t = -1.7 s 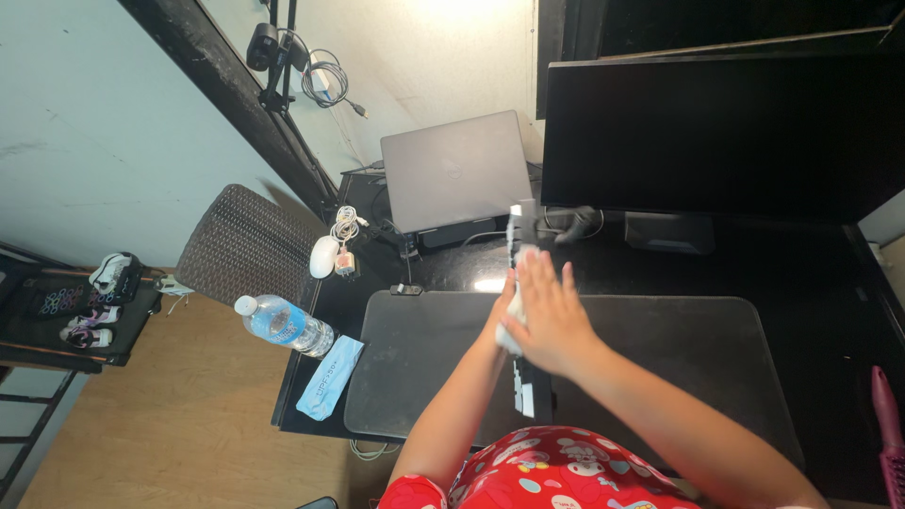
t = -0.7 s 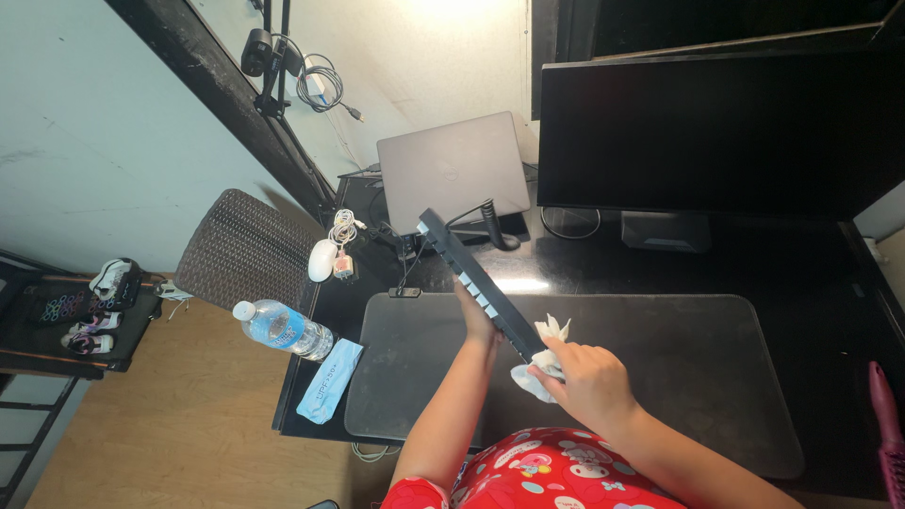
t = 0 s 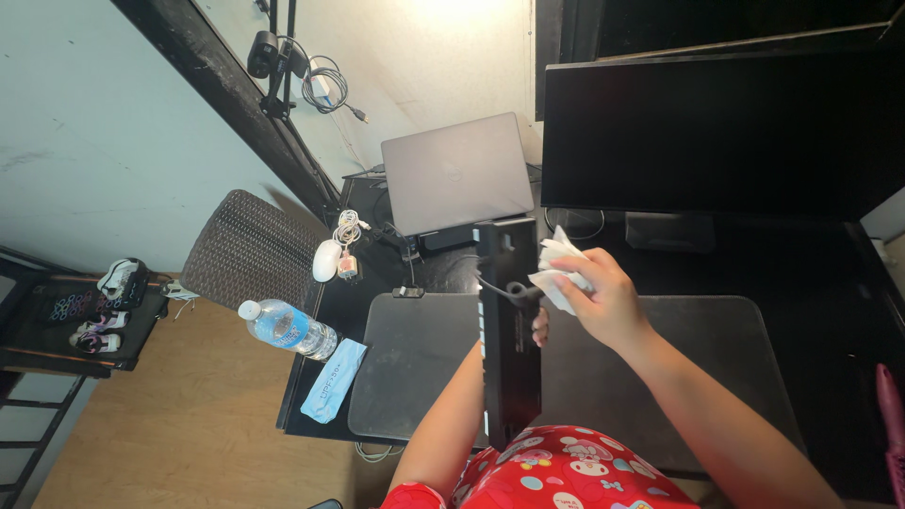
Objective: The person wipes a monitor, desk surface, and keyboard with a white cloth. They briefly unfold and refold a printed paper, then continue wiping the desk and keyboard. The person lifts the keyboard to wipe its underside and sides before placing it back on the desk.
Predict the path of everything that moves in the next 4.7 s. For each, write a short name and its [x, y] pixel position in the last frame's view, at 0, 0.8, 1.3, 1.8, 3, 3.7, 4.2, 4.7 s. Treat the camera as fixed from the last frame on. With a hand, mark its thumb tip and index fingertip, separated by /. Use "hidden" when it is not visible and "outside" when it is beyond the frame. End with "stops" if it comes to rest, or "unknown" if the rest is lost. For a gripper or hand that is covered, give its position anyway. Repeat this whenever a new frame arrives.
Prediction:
black and white keyboard: [511, 328] [523, 339] [527, 345] [523, 329] [529, 306] [556, 325] [562, 322] [572, 335]
white cloth: [560, 271] [559, 283] [571, 295] [574, 272] [584, 298] [570, 227] [566, 290] hidden
left hand: [509, 293]/[534, 308] [521, 292]/[543, 309] [523, 296]/[545, 302] [502, 288]/[526, 296] [498, 288]/[508, 272] [568, 325]/[544, 274] [557, 337]/[558, 296] [558, 338]/[548, 289]
right hand: [558, 280]/[554, 263] [550, 272]/[547, 257] [566, 269]/[560, 270] [582, 257]/[574, 257] [556, 342]/[562, 303] [557, 275]/[565, 233] [551, 288]/[564, 279] [544, 302]/[555, 296]

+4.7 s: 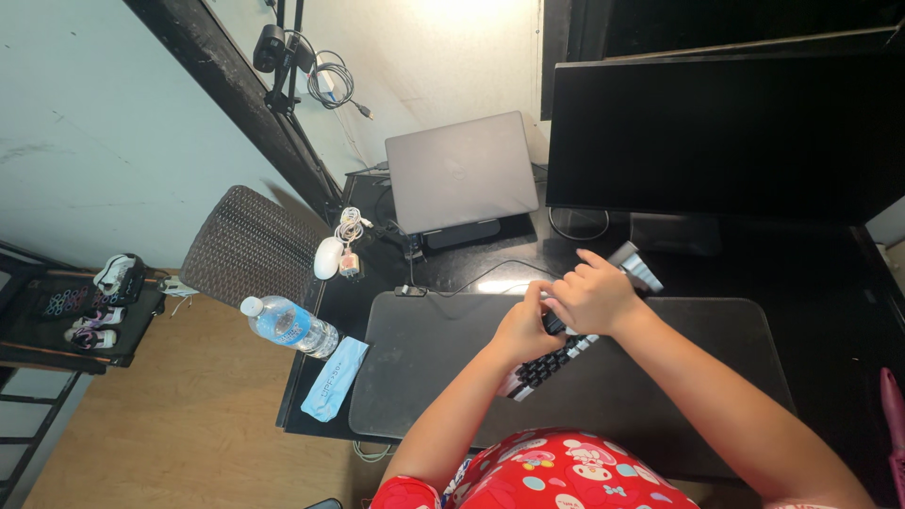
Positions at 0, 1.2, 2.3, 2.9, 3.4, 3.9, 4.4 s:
black and white keyboard: [577, 334] [577, 327] [521, 252] [564, 259] [556, 294] [560, 296] [571, 308]
white cloth: hidden [589, 314] [608, 332] [579, 318] [591, 326] [564, 289] [559, 276]
left hand: [563, 337]/[554, 287] [551, 305]/[540, 294] [430, 266]/[425, 260] [483, 298]/[485, 298] [522, 328]/[525, 298] [552, 331]/[543, 308] [557, 346]/[549, 313]
right hand: [550, 300]/[561, 294] [590, 276]/[584, 283] [603, 303]/[595, 311] [579, 279]/[575, 288] [574, 294]/[568, 289] [569, 305]/[578, 284] [572, 282]/[560, 275]

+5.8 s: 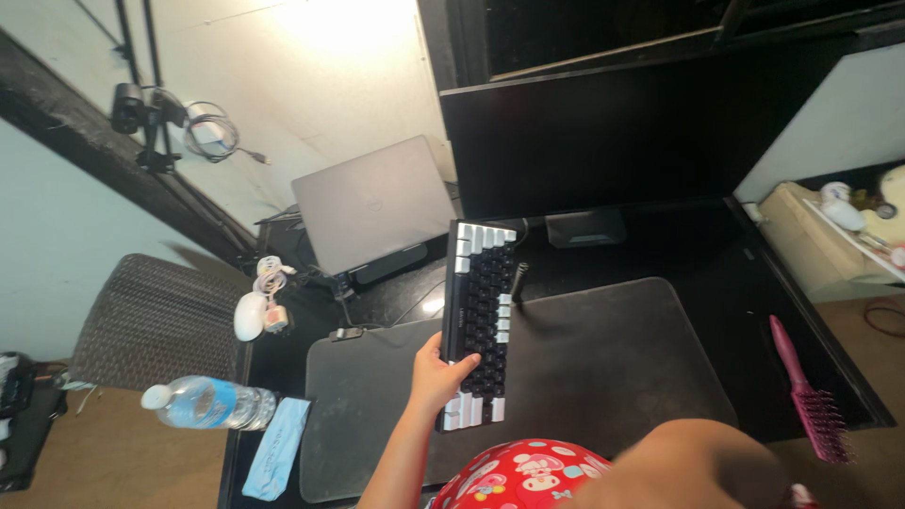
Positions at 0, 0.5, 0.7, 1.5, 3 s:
black and white keyboard: [479, 322] [490, 302] [496, 305] [506, 316] [496, 315]
white cloth: hidden [442, 365] [451, 360] [452, 320] [556, 302]
left hand: [476, 357]/[466, 335] [482, 346]/[474, 329] [489, 347]/[477, 331] [499, 364]/[488, 333] [455, 322]/[495, 317]
right hand: [557, 434]/[540, 436] [471, 397]/[450, 355] [477, 386]/[454, 342] [472, 325]/[471, 316] [559, 308]/[559, 291]

